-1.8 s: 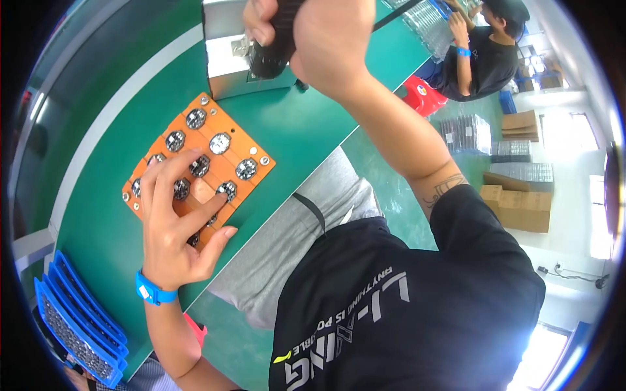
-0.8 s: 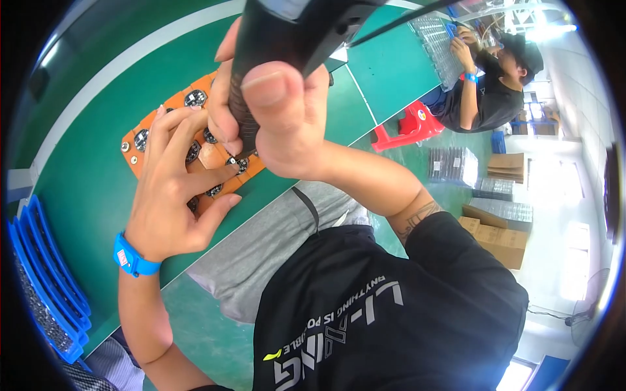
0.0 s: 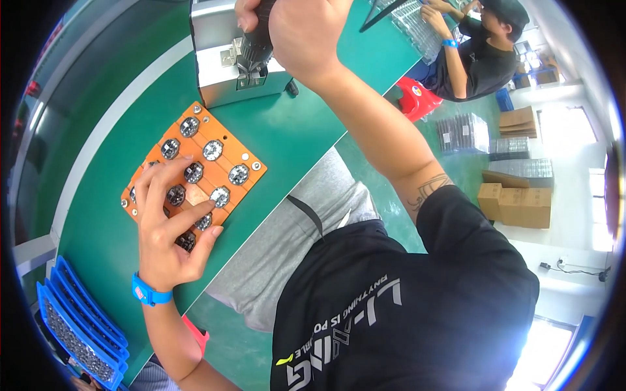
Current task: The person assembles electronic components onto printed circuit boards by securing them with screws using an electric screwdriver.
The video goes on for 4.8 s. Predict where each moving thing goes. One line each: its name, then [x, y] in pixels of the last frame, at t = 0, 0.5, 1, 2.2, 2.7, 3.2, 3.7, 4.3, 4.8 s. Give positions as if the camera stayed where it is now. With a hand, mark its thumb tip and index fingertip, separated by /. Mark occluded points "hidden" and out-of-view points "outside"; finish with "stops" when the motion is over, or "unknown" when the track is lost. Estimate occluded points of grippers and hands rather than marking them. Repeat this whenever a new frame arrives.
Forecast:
black electric screwdriver: [262, 29] [224, 110] [223, 123] [227, 86] [274, 17] [277, 30] [269, 26] [193, 145] [197, 162]
left hand: [212, 232]/[204, 207] [207, 233]/[207, 205] [204, 232]/[211, 203] [186, 214]/[145, 150] [191, 217]/[148, 155] [190, 214]/[152, 153] stops
right hand: outside [226, 100]/[182, 89] [220, 180]/[176, 127] [248, 109]/[179, 88] outside [433, 5]/outside outside [219, 168]/[136, 114] [238, 254]/[150, 147]

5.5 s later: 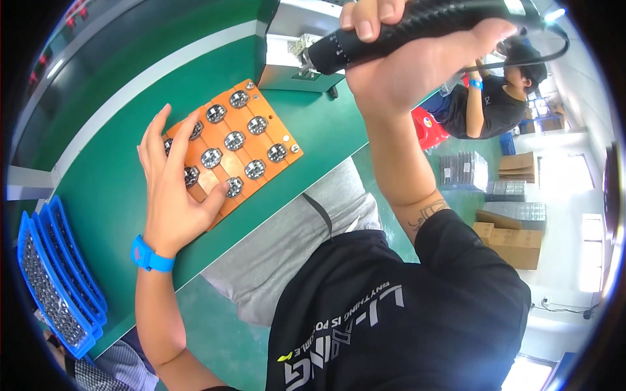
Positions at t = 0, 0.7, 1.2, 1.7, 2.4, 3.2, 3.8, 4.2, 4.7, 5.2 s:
black electric screwdriver: [416, 24] [411, 97] [437, 65] outside [372, 57] [396, 129] [385, 132] [372, 139] [379, 144] [384, 144]
left hand: [208, 183]/[200, 113] [226, 182]/[229, 176] [230, 186]/[233, 171] [231, 189]/[241, 170] [208, 190]/[222, 175] [230, 206]/[221, 192] [230, 210]/[228, 199] [232, 206]/[228, 197] [229, 203]/[226, 195] [237, 202]/[230, 193]
right hand: [507, 36]/outside [467, 108]/[390, 56] [481, 79]/[418, 29] outside [424, 33]/[365, 22] [444, 125]/[382, 101] [435, 125]/[371, 102] [425, 130]/[352, 113] [429, 135]/[358, 119] [431, 137]/[363, 120]

